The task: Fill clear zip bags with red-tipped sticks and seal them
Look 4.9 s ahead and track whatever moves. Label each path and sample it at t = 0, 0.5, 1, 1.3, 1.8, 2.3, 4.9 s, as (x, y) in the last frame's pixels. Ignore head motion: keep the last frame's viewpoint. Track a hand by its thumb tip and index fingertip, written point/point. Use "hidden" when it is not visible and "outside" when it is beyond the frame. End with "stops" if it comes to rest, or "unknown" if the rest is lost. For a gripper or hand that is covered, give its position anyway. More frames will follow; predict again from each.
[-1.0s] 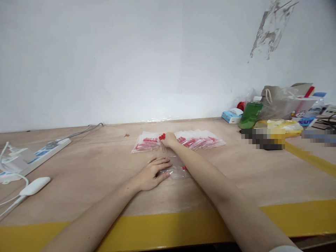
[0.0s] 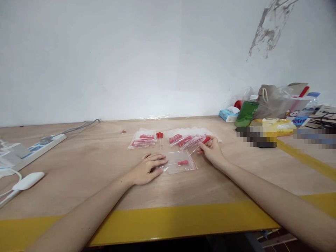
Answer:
red-tipped stick: (201, 145) (186, 158) (180, 163) (180, 161) hidden hidden hidden
red-tipped stick: (160, 138) (160, 138) (160, 138) (160, 138) (160, 138) hidden (172, 128)
right hand: (199, 142)/(205, 137) (193, 158)/(191, 155) (192, 163)/(188, 162) (191, 159)/(189, 157) (165, 140)/(166, 140) unknown

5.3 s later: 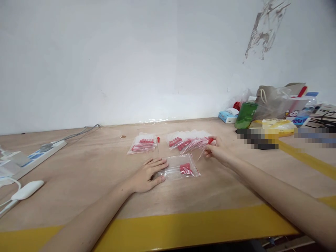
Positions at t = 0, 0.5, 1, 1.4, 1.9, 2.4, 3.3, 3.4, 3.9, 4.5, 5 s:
clear zip bag: (180, 167) (179, 166) (177, 167) (179, 166) (173, 170) (178, 167) stops
red-tipped stick: (206, 145) (188, 160) (177, 164) (177, 165) hidden hidden hidden hidden hidden hidden hidden
red-tipped stick: (159, 144) (159, 144) (159, 144) (159, 144) (164, 139) (169, 133) (201, 151) (198, 152) (186, 158) (177, 161) (175, 163)
right hand: (204, 148)/(207, 137) (193, 160)/(194, 157) (185, 159)/(181, 159) (189, 161)/(188, 162) unknown

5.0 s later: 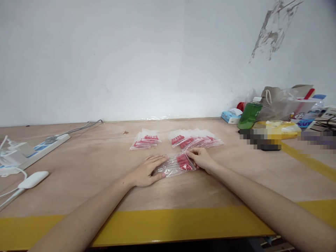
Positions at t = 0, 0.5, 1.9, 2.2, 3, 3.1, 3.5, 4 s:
clear zip bag: (177, 164) (179, 166) (164, 149) (167, 145) stops
zip bag of red-tipped sticks: (178, 138) (178, 138) (179, 136) (184, 136) stops
small pile of filled zip bags: (145, 141) (145, 141) (136, 142) stops
large pile of filled zip bags: (200, 139) (200, 139) (204, 138) (207, 137) stops
left hand: (165, 175)/(170, 158) (165, 174)/(170, 157) (160, 159)/(164, 150) (165, 157)/(167, 145) (162, 154)/(164, 152) (161, 153)/(163, 153) (160, 152)/(162, 152) (160, 151)/(160, 153)
right hand: (185, 152)/(186, 157) (183, 156)/(191, 159) (176, 146)/(173, 141) (184, 148)/(181, 140) (181, 149)/(180, 150) (180, 151)/(179, 149) (181, 147)/(181, 151) (182, 148)/(183, 151)

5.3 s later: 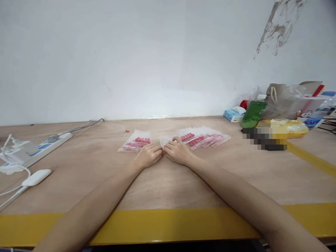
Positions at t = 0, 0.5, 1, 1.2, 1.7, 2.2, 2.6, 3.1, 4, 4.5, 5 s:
clear zip bag: (167, 143) (167, 143) (168, 144) (168, 143) (165, 144) (158, 139) stops
zip bag of red-tipped sticks: (186, 135) (186, 135) (186, 135) (186, 135) (186, 135) (187, 136) (176, 139) (175, 140) stops
left hand: (163, 152)/(161, 154) (162, 151)/(161, 154) (159, 152)/(159, 154) (159, 151)/(159, 154) (158, 154)/(159, 145) (166, 151)/(167, 144) (165, 152)/(167, 146) (169, 150)/(169, 151) (169, 149)/(166, 152) stops
right hand: (165, 150)/(167, 152) (168, 148)/(169, 150) (178, 146)/(180, 149) (179, 147)/(181, 149) (185, 144)/(185, 144) (191, 143)/(186, 139) (178, 145)/(177, 146) (184, 148)/(184, 149) (177, 149)/(177, 150) (172, 147)/(173, 150) (190, 145)/(190, 148)

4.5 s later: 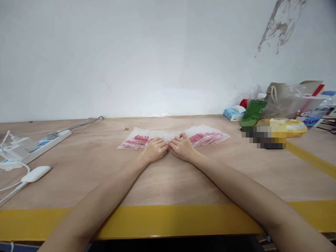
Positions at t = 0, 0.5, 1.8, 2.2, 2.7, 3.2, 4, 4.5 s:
clear zip bag: (157, 137) (157, 137) (150, 136) (139, 138) stops
zip bag of red-tipped sticks: (173, 139) (175, 140) (166, 137) (155, 139) stops
zip bag of red-tipped sticks: (195, 135) (195, 135) (192, 136) (176, 138) (172, 137) stops
small pile of filled zip bags: (134, 139) (134, 139) (130, 139) (122, 139) stops
left hand: (168, 147)/(164, 151) (167, 147)/(164, 150) (161, 147)/(163, 140) (153, 147)/(155, 141) (168, 146)/(168, 148) (167, 146)/(166, 148) stops
right hand: (171, 145)/(172, 148) (189, 143)/(189, 147) (196, 146)/(189, 140) (179, 147)/(172, 142) (185, 143)/(182, 142) (186, 143)/(185, 144) (169, 145)/(170, 147) (173, 143)/(174, 146)

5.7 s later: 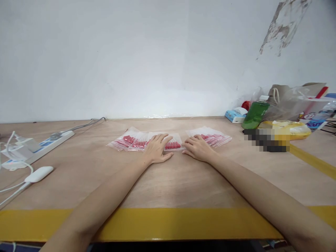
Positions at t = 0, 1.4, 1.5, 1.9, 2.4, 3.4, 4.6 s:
zip bag of red-tipped sticks: (173, 141) (165, 138) stops
zip bag of red-tipped sticks: (197, 137) (181, 139) stops
left hand: (172, 153)/(173, 139) (174, 147)/(176, 147) (174, 147)/(175, 149) (171, 147)/(172, 148) stops
right hand: (184, 151)/(184, 147) (186, 149)/(180, 141) (188, 148)/(184, 143) (190, 147)/(189, 148) (178, 147)/(179, 147) (179, 146)/(180, 148) (195, 143)/(194, 146)

